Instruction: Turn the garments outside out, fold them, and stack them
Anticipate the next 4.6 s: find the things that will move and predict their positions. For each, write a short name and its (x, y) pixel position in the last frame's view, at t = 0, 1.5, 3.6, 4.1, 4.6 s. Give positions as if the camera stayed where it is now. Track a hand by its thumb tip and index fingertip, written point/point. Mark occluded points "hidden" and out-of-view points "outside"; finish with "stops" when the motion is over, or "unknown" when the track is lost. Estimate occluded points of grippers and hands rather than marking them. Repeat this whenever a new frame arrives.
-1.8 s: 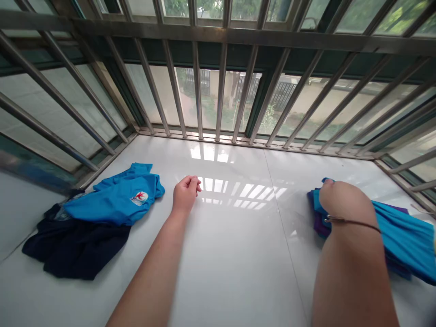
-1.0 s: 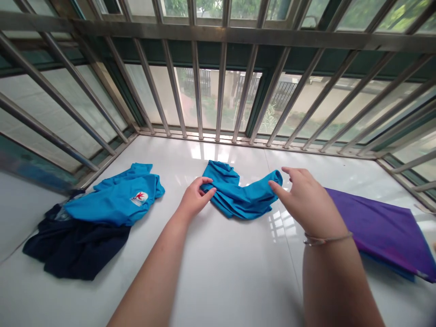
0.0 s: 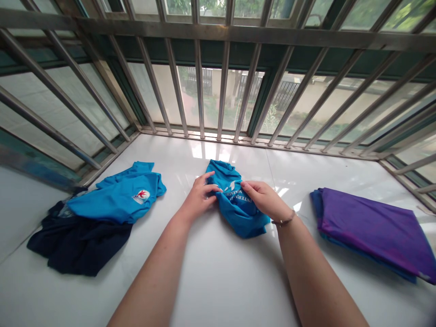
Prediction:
turquoise T-shirt with white lettering: (238, 202) (212, 186) (140, 180) (130, 184) (122, 188)
left hand: (216, 196)/(221, 190) (169, 172)/(175, 164) (129, 179)/(148, 164) unknown
right hand: (242, 181)/(246, 196) (290, 165)/(289, 167) (255, 181)/(253, 182) (254, 186)/(251, 186) (251, 188)/(249, 188)

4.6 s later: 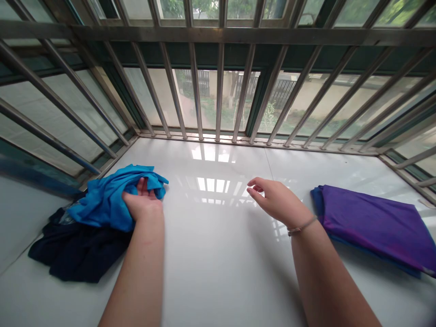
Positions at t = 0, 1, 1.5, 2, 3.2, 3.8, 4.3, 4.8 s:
purple T-shirt with pink stripes: (373, 226) (373, 226) (380, 224) (245, 186) (232, 212) (248, 199) (266, 200) hidden
left hand: (125, 185)/(136, 174) (191, 185)/(195, 182) (192, 185)/(196, 183) (194, 185)/(198, 183) (205, 187)/(201, 195) (210, 195)/(204, 198) (208, 193)/(204, 198) (205, 191)/(202, 197)
right hand: (251, 188)/(249, 188) (305, 177)/(315, 187) (317, 173)/(318, 181) (325, 158)/(306, 151) (240, 189)/(245, 193) (280, 169)/(283, 170) (234, 209)/(235, 211) (274, 161)/(277, 167)

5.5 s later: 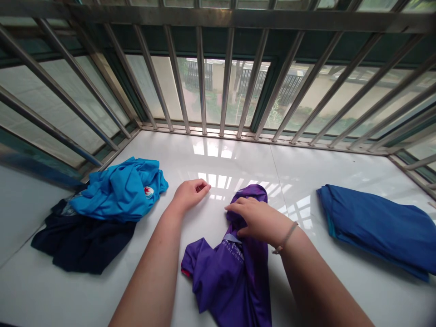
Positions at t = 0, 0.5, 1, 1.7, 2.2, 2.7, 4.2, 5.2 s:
purple T-shirt with pink stripes: (235, 268) (222, 188) (244, 203) (238, 204) (269, 183) (277, 190) (224, 209) (125, 167)
right hand: (240, 232)/(226, 211) (259, 175)/(249, 174) (283, 168)/(277, 179) (253, 185)/(250, 186) (332, 160)/(324, 163) (306, 165)/(300, 161) (235, 184)/(229, 186) (310, 174)/(315, 183)

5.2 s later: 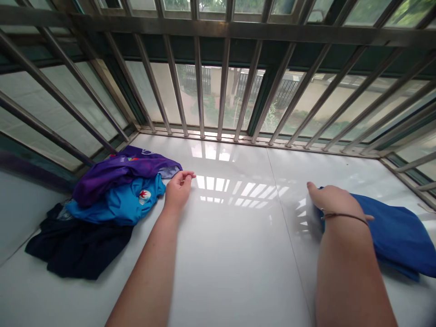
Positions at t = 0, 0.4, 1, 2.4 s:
royal blue garment: (392, 233) (379, 228) (234, 198) (235, 201)
left hand: (191, 176)/(190, 174) (164, 172)/(160, 167) (191, 178)/(198, 172) (212, 218)/(221, 189)
right hand: (303, 177)/(309, 186) (306, 180)/(312, 193) (339, 167)/(307, 157) (264, 180)/(258, 173)

